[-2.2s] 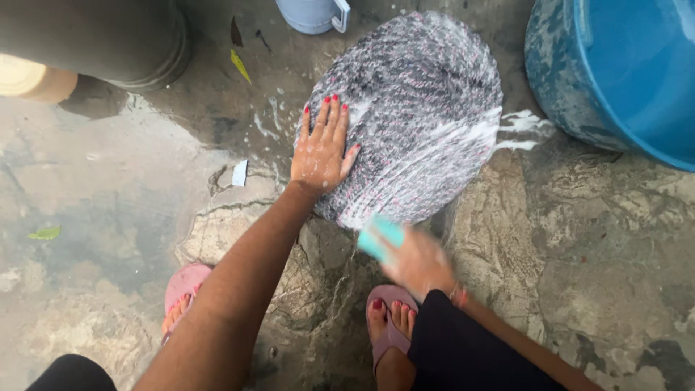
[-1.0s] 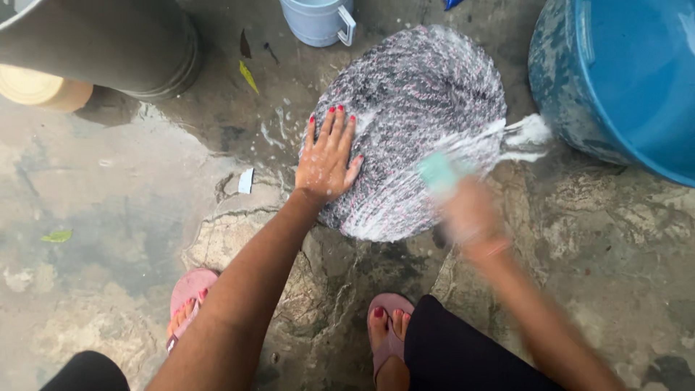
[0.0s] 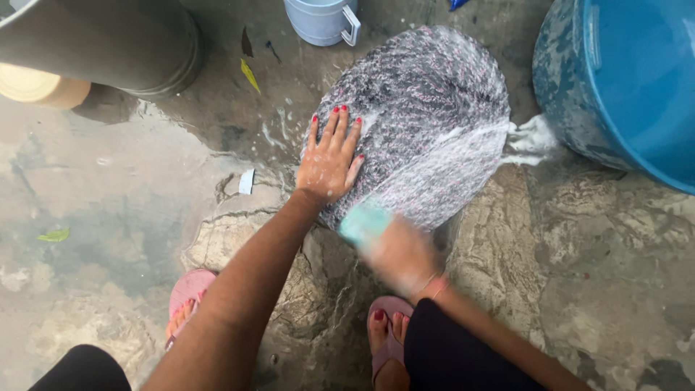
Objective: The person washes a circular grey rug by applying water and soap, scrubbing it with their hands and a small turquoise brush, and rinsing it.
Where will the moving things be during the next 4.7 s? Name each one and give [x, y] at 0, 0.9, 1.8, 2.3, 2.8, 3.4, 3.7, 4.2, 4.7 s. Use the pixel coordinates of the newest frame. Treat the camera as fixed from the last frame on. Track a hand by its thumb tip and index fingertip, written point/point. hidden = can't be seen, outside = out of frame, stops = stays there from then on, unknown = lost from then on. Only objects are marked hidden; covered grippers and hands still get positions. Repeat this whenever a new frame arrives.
turquoise scrub brush: [367, 228] [384, 240] [381, 257] [395, 218] [429, 180] [477, 148] [344, 250] [362, 253] [385, 245]
left hand: [362, 159]/[356, 121] [358, 157]/[353, 120] [359, 158]/[354, 120] [360, 158]/[354, 120] [347, 160]/[355, 124] [340, 162]/[349, 123] [341, 158]/[349, 123] [345, 157]/[350, 124] [355, 155]/[350, 122]
right hand: [391, 221]/[392, 211] [390, 242]/[382, 211] [405, 257]/[402, 218] [416, 208]/[420, 189] [434, 197]/[441, 192] [479, 154]/[495, 155] [377, 248]/[384, 225] [369, 255]/[359, 236] [389, 243]/[391, 222]

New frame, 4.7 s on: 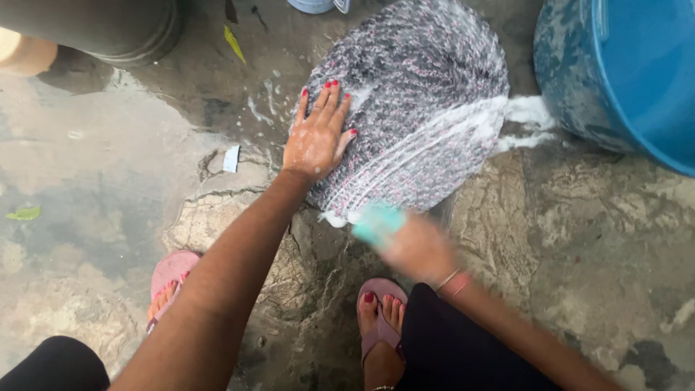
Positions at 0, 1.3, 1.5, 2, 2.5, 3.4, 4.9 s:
turquoise scrub brush: [381, 226] [349, 227] [488, 131] [502, 115] [511, 117] [518, 143] [373, 178]
right hand: [385, 224]/[387, 202] [371, 230]/[373, 210] [469, 146]/[492, 139] [468, 136]/[488, 139] [477, 128]/[502, 115] [484, 159]/[508, 133] [375, 190]/[393, 170]

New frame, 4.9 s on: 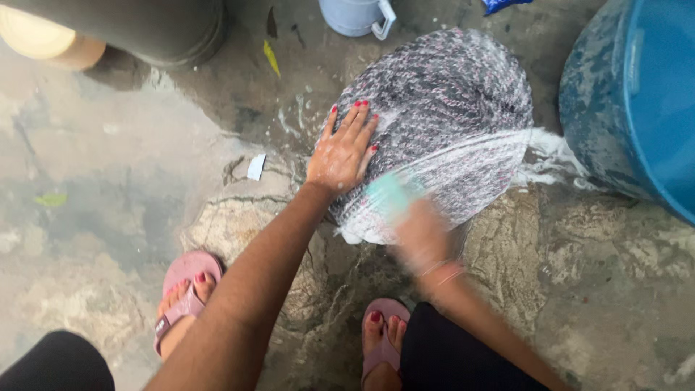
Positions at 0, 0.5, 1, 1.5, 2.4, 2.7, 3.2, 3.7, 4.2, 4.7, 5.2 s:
turquoise scrub brush: [393, 199] [375, 220] [394, 227] [394, 240] [396, 236] [513, 154] [508, 149] [489, 169] [478, 184] [441, 226] [414, 227]
left hand: [372, 149]/[373, 116] [373, 149]/[376, 117] [379, 153]/[377, 119] [382, 157]/[378, 114] [389, 152]/[385, 112] [390, 152]/[387, 112] [381, 150]/[386, 115] stops
right hand: [395, 211]/[414, 193] [372, 242]/[394, 224] [397, 236]/[400, 205] [387, 258]/[385, 220] [401, 245]/[410, 209] [496, 163]/[522, 136] [491, 159]/[512, 159] [481, 186]/[499, 156] [461, 204]/[475, 179] [428, 233]/[434, 206] [423, 233]/[427, 220]

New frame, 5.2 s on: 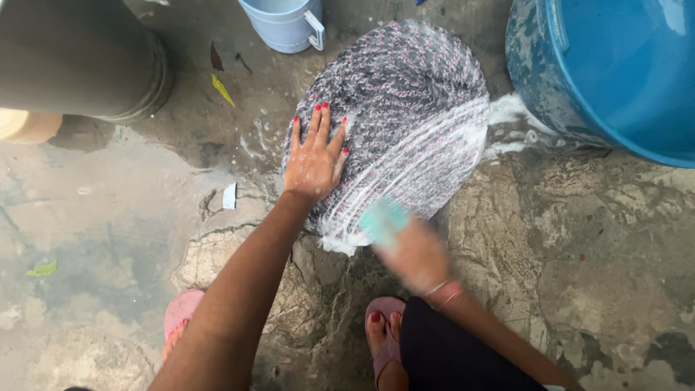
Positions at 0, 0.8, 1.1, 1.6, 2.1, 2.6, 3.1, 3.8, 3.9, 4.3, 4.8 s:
turquoise scrub brush: [386, 225] [474, 125] [386, 196] [400, 205] [424, 193] [462, 160] [488, 126] [381, 187] [332, 239] [425, 160] [423, 156]
right hand: [395, 228]/[398, 215] [442, 152]/[466, 125] [398, 206]/[406, 195] [394, 219]/[395, 182] [418, 208]/[431, 198] [437, 184]/[444, 150] [449, 149]/[468, 146] [384, 199]/[382, 172] [351, 239]/[341, 212] [423, 181]/[430, 165] [417, 175]/[424, 149]

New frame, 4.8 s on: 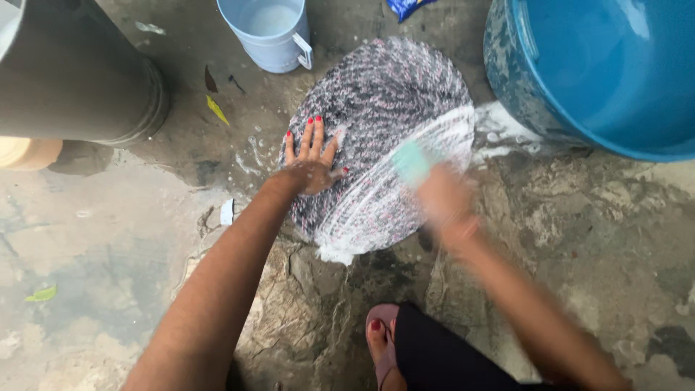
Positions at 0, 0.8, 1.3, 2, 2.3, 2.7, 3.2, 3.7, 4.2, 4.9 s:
turquoise scrub brush: [414, 166] [383, 185] [368, 221] [442, 166] [425, 214] [376, 259] [340, 266] [341, 247] [339, 256] [527, 193]
left hand: [345, 172]/[339, 133] [346, 161]/[337, 133] [344, 161]/[338, 132] [349, 194]/[337, 131] [337, 207]/[335, 130] [349, 200]/[337, 133] [352, 173]/[340, 133] [351, 169]/[338, 131] [349, 166]/[337, 131] [347, 174]/[329, 135]
right hand: [408, 185]/[414, 160] [390, 198]/[391, 174] [382, 215]/[385, 186] [425, 186]/[438, 147] [421, 231]/[424, 193] [388, 257]/[385, 224] [354, 265]/[346, 239] [362, 256]/[354, 231] [359, 253]/[356, 226] [504, 176]/[535, 149]

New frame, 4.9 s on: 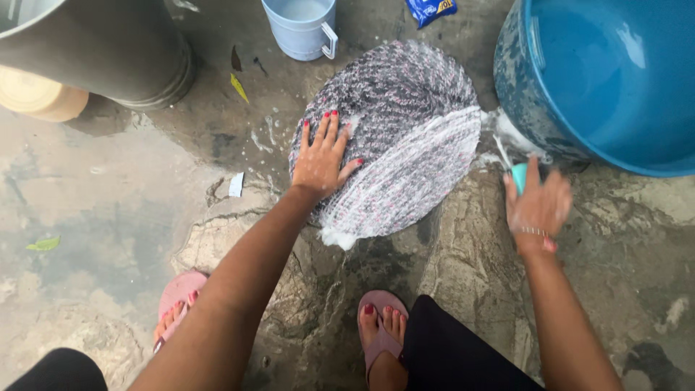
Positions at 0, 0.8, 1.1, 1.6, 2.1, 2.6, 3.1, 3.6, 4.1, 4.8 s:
left hand: [360, 161]/[347, 124] [350, 157]/[327, 123] [351, 158]/[328, 125] [347, 160]/[326, 126] [342, 155]/[316, 123] [327, 155]/[312, 123] [273, 124]/[300, 121] [242, 111]/[287, 110] [225, 110]/[283, 110] [336, 161]/[300, 132]
right hand: [506, 177]/[535, 153] [431, 136]/[472, 117] [417, 142]/[456, 105] [344, 225]/[364, 172] [359, 146]/[374, 103] [343, 205]/[348, 163] [293, 196]/[297, 157] [329, 263]/[311, 220] [373, 237]/[360, 206] [340, 230]/[332, 197]

